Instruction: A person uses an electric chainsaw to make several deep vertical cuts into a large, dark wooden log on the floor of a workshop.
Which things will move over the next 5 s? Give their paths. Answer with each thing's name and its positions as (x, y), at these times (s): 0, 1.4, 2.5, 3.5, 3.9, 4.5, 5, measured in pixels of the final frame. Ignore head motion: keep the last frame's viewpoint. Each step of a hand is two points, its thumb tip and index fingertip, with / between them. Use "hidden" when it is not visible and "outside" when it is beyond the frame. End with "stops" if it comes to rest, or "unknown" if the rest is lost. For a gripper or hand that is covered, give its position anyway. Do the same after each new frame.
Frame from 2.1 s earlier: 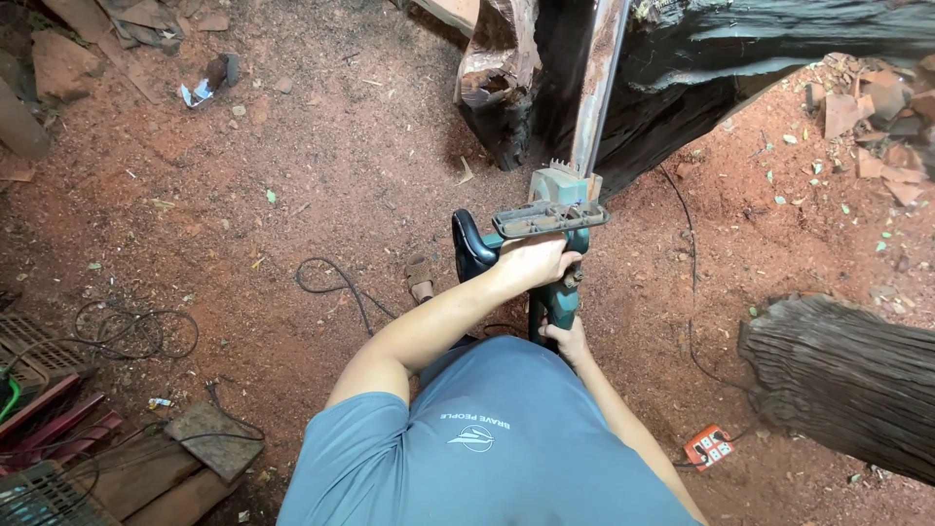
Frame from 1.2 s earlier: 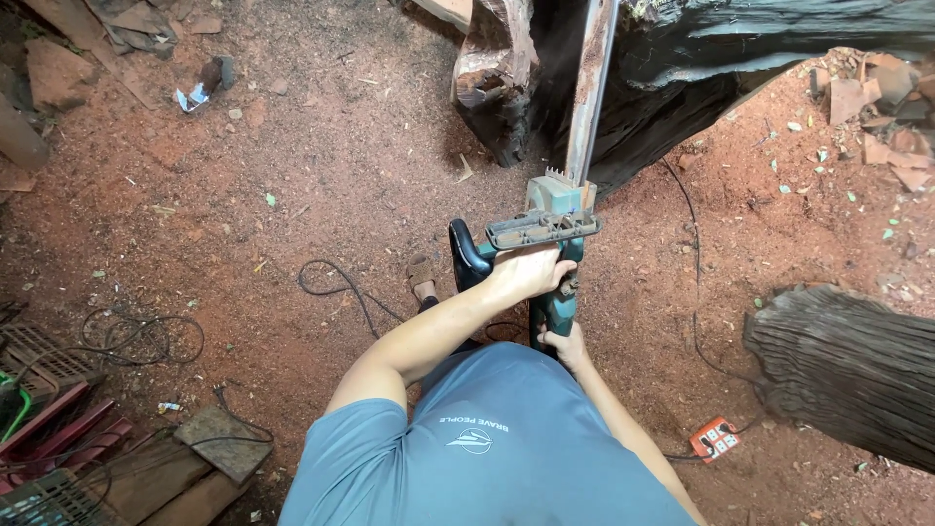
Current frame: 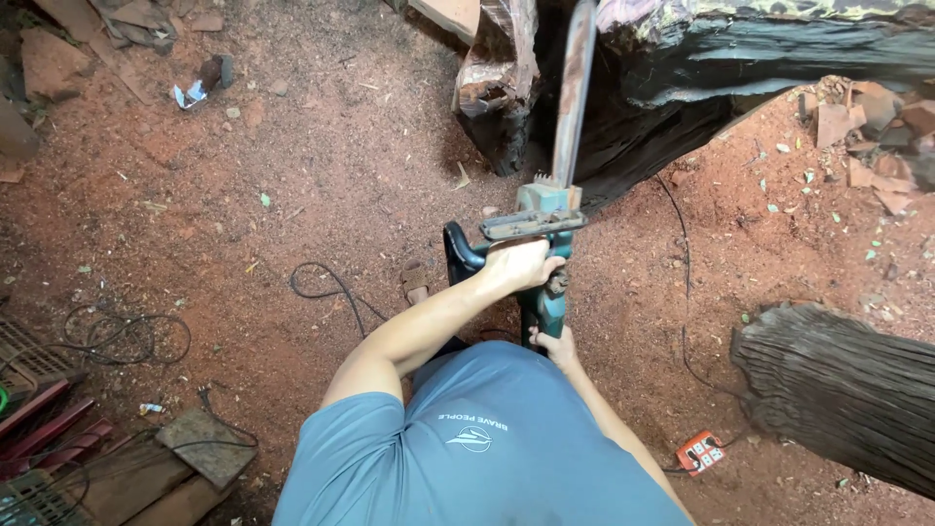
teal electric chainsaw: (545, 234) (553, 220) (559, 218) (477, 279) (348, 270) (265, 308) (272, 368)
left hand: (562, 258)/(540, 256) (564, 252)/(544, 248) (568, 247)/(544, 239) (498, 320)/(481, 289) (349, 304)/(343, 292) (269, 327)/(264, 330) (285, 372)/(283, 382)
right hand: (528, 337)/(532, 329) (530, 321)/(534, 315) (543, 317)/(546, 316) (480, 366)/(489, 359) (412, 363)/(435, 331) (494, 404)/(500, 403) (479, 374)/(483, 372)

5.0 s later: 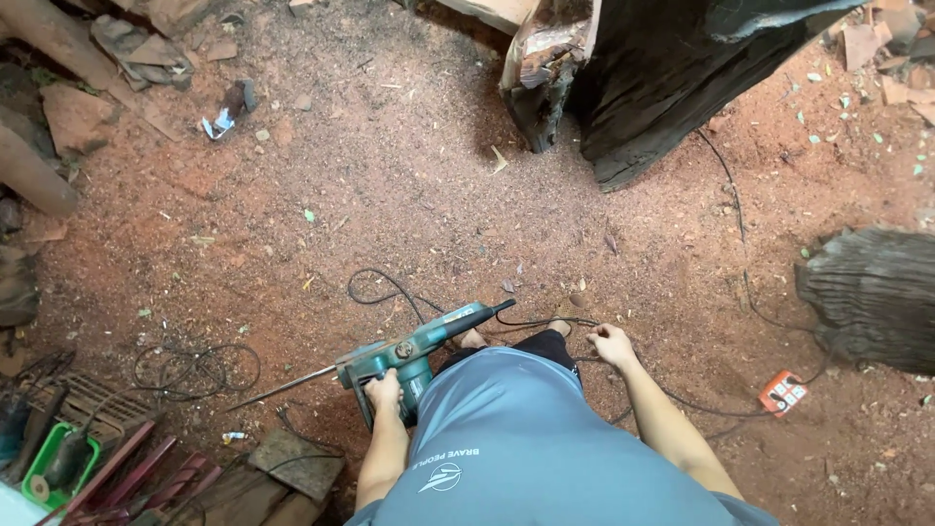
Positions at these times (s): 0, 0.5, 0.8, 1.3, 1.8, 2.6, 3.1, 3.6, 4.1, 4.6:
teal electric chainsaw: (383, 362) (384, 380) (385, 385) (391, 394) (391, 395) (427, 401) (479, 413) (494, 428) stops
left hand: (396, 364)/(395, 374) (402, 386)/(395, 394) (404, 391)/(400, 400) (411, 403)/(405, 411) (412, 406)/(409, 412) (448, 413)/(449, 419) (500, 425)/(501, 431) (518, 436)/(518, 442) stops
right hand: (588, 334)/(589, 333) (587, 325)/(592, 330) (584, 317)/(586, 318) (579, 318)/(580, 320) (574, 310)/(576, 313) (621, 347)/(617, 349) (702, 395)/(702, 395) (685, 384)/(682, 381) (689, 367)/(685, 364) (686, 368)/(682, 363)

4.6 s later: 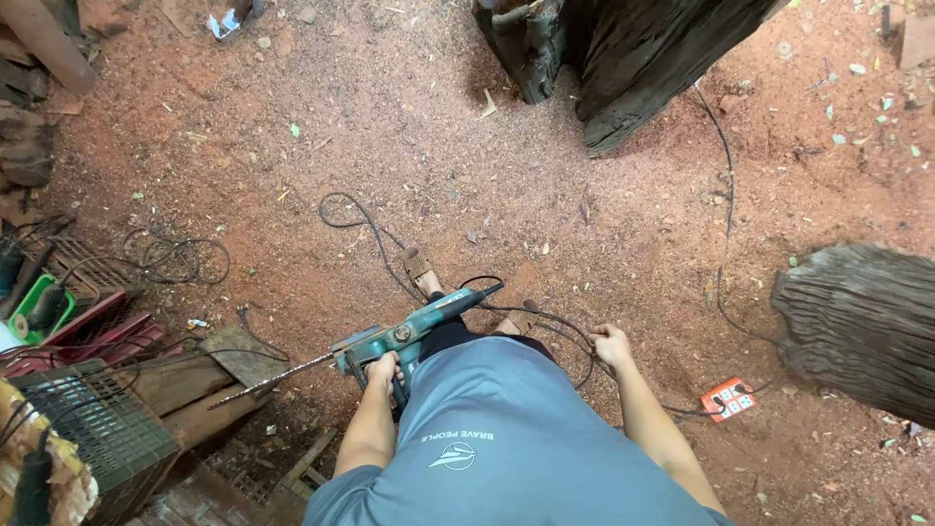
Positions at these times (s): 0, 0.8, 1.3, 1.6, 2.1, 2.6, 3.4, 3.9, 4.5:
teal electric chainsaw: (378, 345) (379, 341) (378, 343) (378, 343) (344, 321) (301, 218) (463, 118) (473, 80) (467, 63)
left hand: (401, 357)/(401, 363) (399, 355)/(401, 362) (401, 354)/(401, 361) (400, 356)/(400, 361) (365, 327)/(364, 333) (305, 228)/(303, 238) (383, 57)/(363, 65) (387, 16)/(369, 34) (391, 4)/(373, 22)
right hand: (591, 333)/(591, 329) (592, 333)/(592, 328) (592, 333)/(591, 331) (591, 332)/(591, 329) (584, 337)/(575, 338) (436, 253)/(456, 238) (433, 232)/(446, 221) (451, 209)/(459, 199) (445, 194)/(450, 183)

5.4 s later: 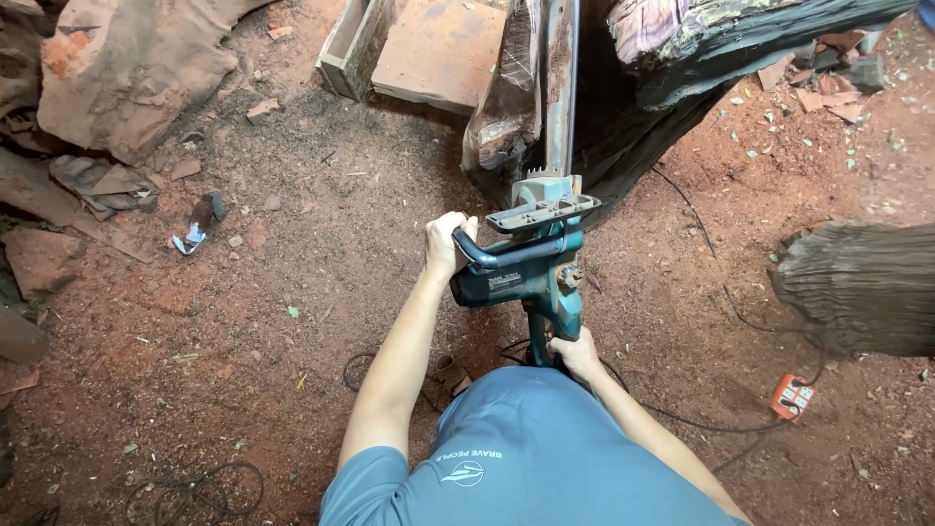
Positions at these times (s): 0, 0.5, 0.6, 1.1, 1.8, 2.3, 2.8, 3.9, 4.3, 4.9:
teal electric chainsaw: (544, 237) (542, 236) (539, 236) (550, 279) (633, 277) (641, 228) (638, 216) (629, 215) (654, 216) (673, 197)
left hand: (474, 218)/(462, 238) (470, 219)/(459, 239) (468, 220)/(458, 239) (493, 266)/(473, 280) (580, 275)/(570, 292) (575, 236)/(564, 254) (577, 229)/(565, 251) (571, 230)/(562, 254) (590, 239)/(583, 263) (605, 221)/(598, 246)
right hand: (552, 344)/(551, 336) (550, 345)/(549, 335) (551, 348)/(549, 341) (553, 386)/(559, 381) (643, 369)/(641, 361) (648, 317)/(654, 318) (669, 309)/(673, 303) (674, 307)/(674, 309) (704, 313)/(706, 312) (726, 302)/(725, 301)

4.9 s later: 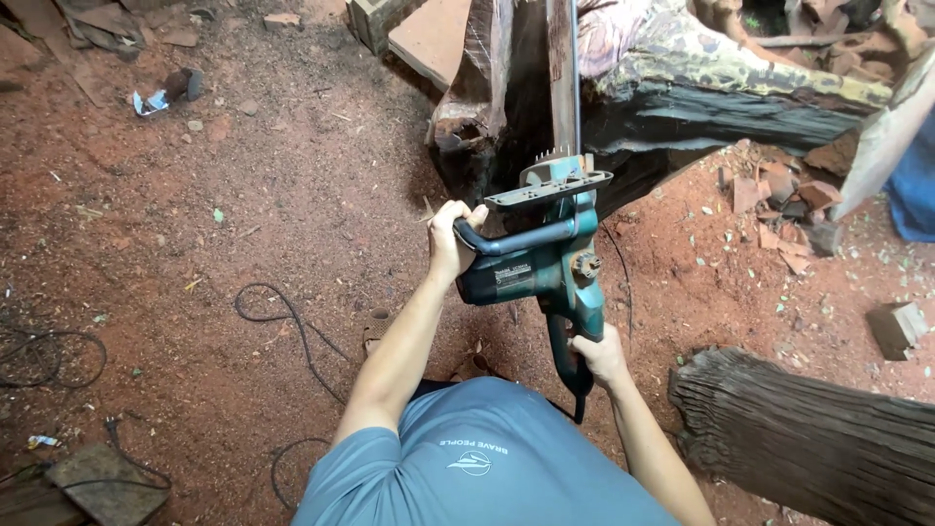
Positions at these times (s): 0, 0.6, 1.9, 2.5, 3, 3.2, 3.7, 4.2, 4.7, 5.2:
teal electric chainsaw: (560, 219) (553, 220) (535, 221) (528, 221) (523, 221) (522, 221) (520, 221) stops
left hand: (484, 208)/(470, 229) (479, 206)/(462, 229) (461, 203)/(448, 223) (455, 201)/(441, 220) (450, 200)/(435, 219) (448, 199)/(435, 220) stops
right hand: (575, 342)/(576, 342) (560, 340)/(562, 340) (538, 331)/(541, 335) (531, 330)/(533, 336) (527, 329)/(528, 335) (525, 329)/(527, 335) (524, 328)/(526, 333) (520, 329)/(521, 333) stops

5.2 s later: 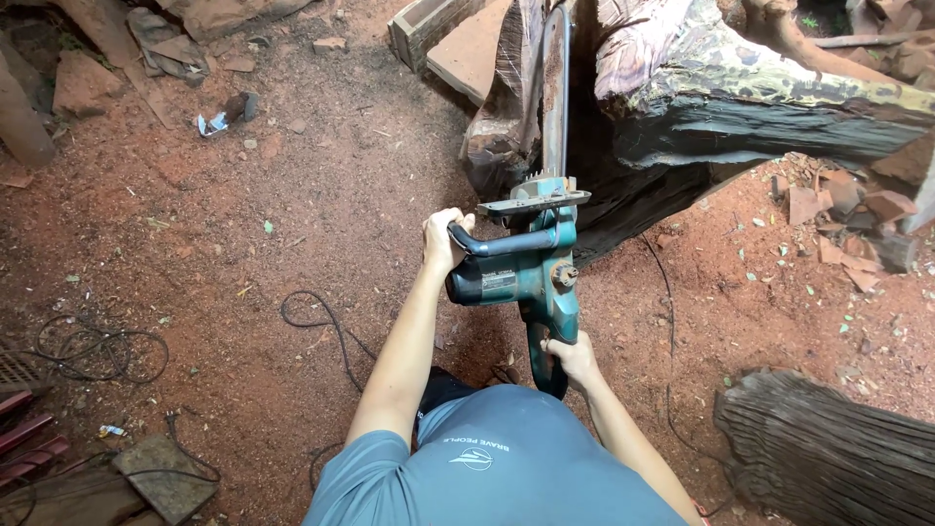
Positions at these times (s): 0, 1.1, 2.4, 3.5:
teal electric chainsaw: (544, 234) (544, 233) (609, 236) (588, 234)
left hand: (470, 218)/(460, 232) (475, 218)/(460, 234) (540, 234)/(521, 257) (519, 228)/(504, 250)
right hand: (545, 348)/(546, 356) (547, 348)/(548, 352) (641, 353)/(641, 356) (616, 349)/(618, 352)

